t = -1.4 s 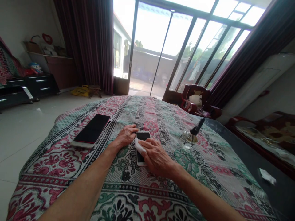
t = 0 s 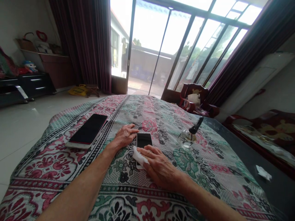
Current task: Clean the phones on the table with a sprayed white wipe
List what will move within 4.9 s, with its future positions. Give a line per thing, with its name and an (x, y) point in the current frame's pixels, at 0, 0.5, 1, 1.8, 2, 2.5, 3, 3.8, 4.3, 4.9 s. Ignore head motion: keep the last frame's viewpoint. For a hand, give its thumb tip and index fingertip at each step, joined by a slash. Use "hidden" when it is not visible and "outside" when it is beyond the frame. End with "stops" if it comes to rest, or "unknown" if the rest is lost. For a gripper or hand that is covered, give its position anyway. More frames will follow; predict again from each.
white wipe: (139, 157) (140, 135) (140, 164) (142, 133) (145, 134) (146, 135) (147, 136) (151, 143) (149, 150) (149, 131)
white smartphone with black screen: (144, 147) (146, 153) (145, 149) (144, 152) (144, 154) (144, 154) (148, 155) (151, 149) (153, 146) (152, 149)
left hand: (135, 134)/(139, 131) (135, 134)/(139, 134) (136, 134)/(139, 132) (136, 134)/(139, 133) (137, 135)/(139, 133) (138, 142)/(139, 131) (142, 173)/(140, 145) (146, 164)/(146, 139) (145, 164)/(146, 138) (148, 164)/(146, 138)
right hand: (146, 164)/(135, 158) (143, 138)/(138, 132) (147, 170)/(136, 162) (145, 136)/(141, 130) (148, 140)/(144, 132) (149, 140)/(145, 131) (150, 140)/(145, 132) (154, 150)/(149, 141) (154, 157)/(146, 147) (151, 136)/(148, 129)

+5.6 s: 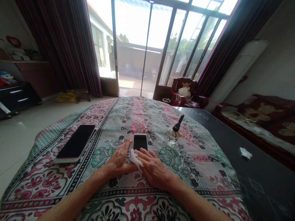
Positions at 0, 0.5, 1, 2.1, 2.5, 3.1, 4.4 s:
white wipe: (136, 160) (135, 139) (141, 139) (135, 143) (134, 152) (141, 133) (144, 137)
left hand: (135, 165)/(131, 138) (133, 165)/(132, 141) (134, 165)/(134, 142) (134, 164)/(132, 141) (135, 165)/(130, 139) (128, 158)/(129, 136) (129, 154)/(129, 133)
right hand: (141, 167)/(133, 157) (139, 144)/(134, 136) (144, 145)/(140, 137) (139, 150)/(134, 142) (140, 158)/(132, 150) (144, 137)/(140, 133) (144, 138)/(143, 135)

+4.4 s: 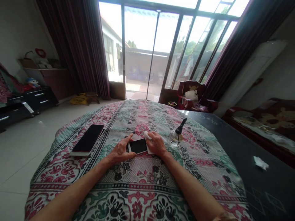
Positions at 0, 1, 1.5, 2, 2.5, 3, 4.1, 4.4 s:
white wipe: (147, 139) (149, 139) (148, 141) (132, 142) (153, 140) (133, 141) (156, 144) (156, 144)
white smartphone with black screen: (139, 146) (141, 146) (141, 144) (147, 143) (143, 144) (149, 143) (143, 144) (144, 144)
right hand: (148, 139)/(146, 137) (151, 140)/(148, 137) (149, 140)/(147, 141) (132, 144)/(130, 145) (153, 140)/(150, 140) (134, 145)/(131, 143) (158, 150)/(153, 145) (158, 150)/(152, 146)

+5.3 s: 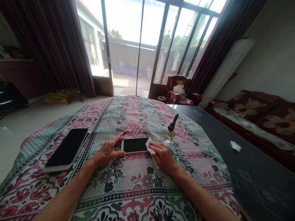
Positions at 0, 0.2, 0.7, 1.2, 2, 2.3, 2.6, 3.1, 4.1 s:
white wipe: (150, 145) (150, 150) (141, 139) (147, 148) (127, 152) (130, 148) (145, 140) (124, 146) (132, 140)
white smartphone with black screen: (136, 145) (136, 145) (135, 145) (137, 145) (138, 144) (138, 143) (135, 145) (140, 144) (128, 144)
left hand: (125, 151)/(124, 133) (124, 152)/(124, 133) (125, 151)/(125, 133) (125, 152)/(124, 132) (122, 152)/(124, 133) (122, 152)/(125, 134) (121, 152)/(124, 134) (122, 152)/(125, 134) (113, 149)/(120, 130)
right hand: (152, 151)/(147, 147) (153, 154)/(146, 151) (142, 142)/(137, 142) (150, 153)/(144, 150) (131, 156)/(123, 156) (133, 153)/(128, 153) (146, 143)/(143, 145) (126, 152)/(122, 152) (134, 153)/(130, 138)

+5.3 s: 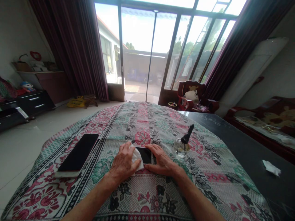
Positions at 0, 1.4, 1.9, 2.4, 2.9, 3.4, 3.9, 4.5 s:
white wipe: (137, 158) (137, 154) (144, 156) (129, 159) (148, 161) (130, 150) (149, 156) (128, 150)
white smartphone with black screen: (143, 155) (141, 155) (137, 153) (139, 156) (135, 153) (139, 156) (134, 154) (138, 155)
left hand: (137, 157)/(136, 148) (135, 156)/(140, 157) (144, 158)/(148, 160) (127, 164)/(132, 163) (148, 163)/(154, 162) (127, 152)/(133, 151) (145, 163)/(153, 161) (125, 153)/(131, 151)

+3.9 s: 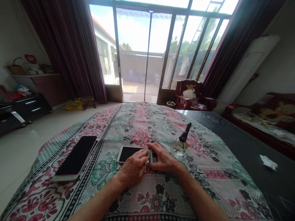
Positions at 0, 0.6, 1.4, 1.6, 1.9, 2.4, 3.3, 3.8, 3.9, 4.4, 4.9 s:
white wipe: (147, 156) (127, 151) (130, 150) (124, 154) (122, 156) (124, 153) (131, 167) (131, 167) (125, 166) (145, 165) (146, 162)
left hand: (145, 163)/(152, 161) (124, 154)/(130, 151) (128, 154)/(134, 151) (121, 162)/(128, 158) (119, 161)/(125, 159) (123, 156)/(129, 153) (128, 173)/(134, 173) (127, 174)/(133, 176) (120, 175)/(127, 175) (144, 170)/(150, 174) (146, 163)/(151, 166)

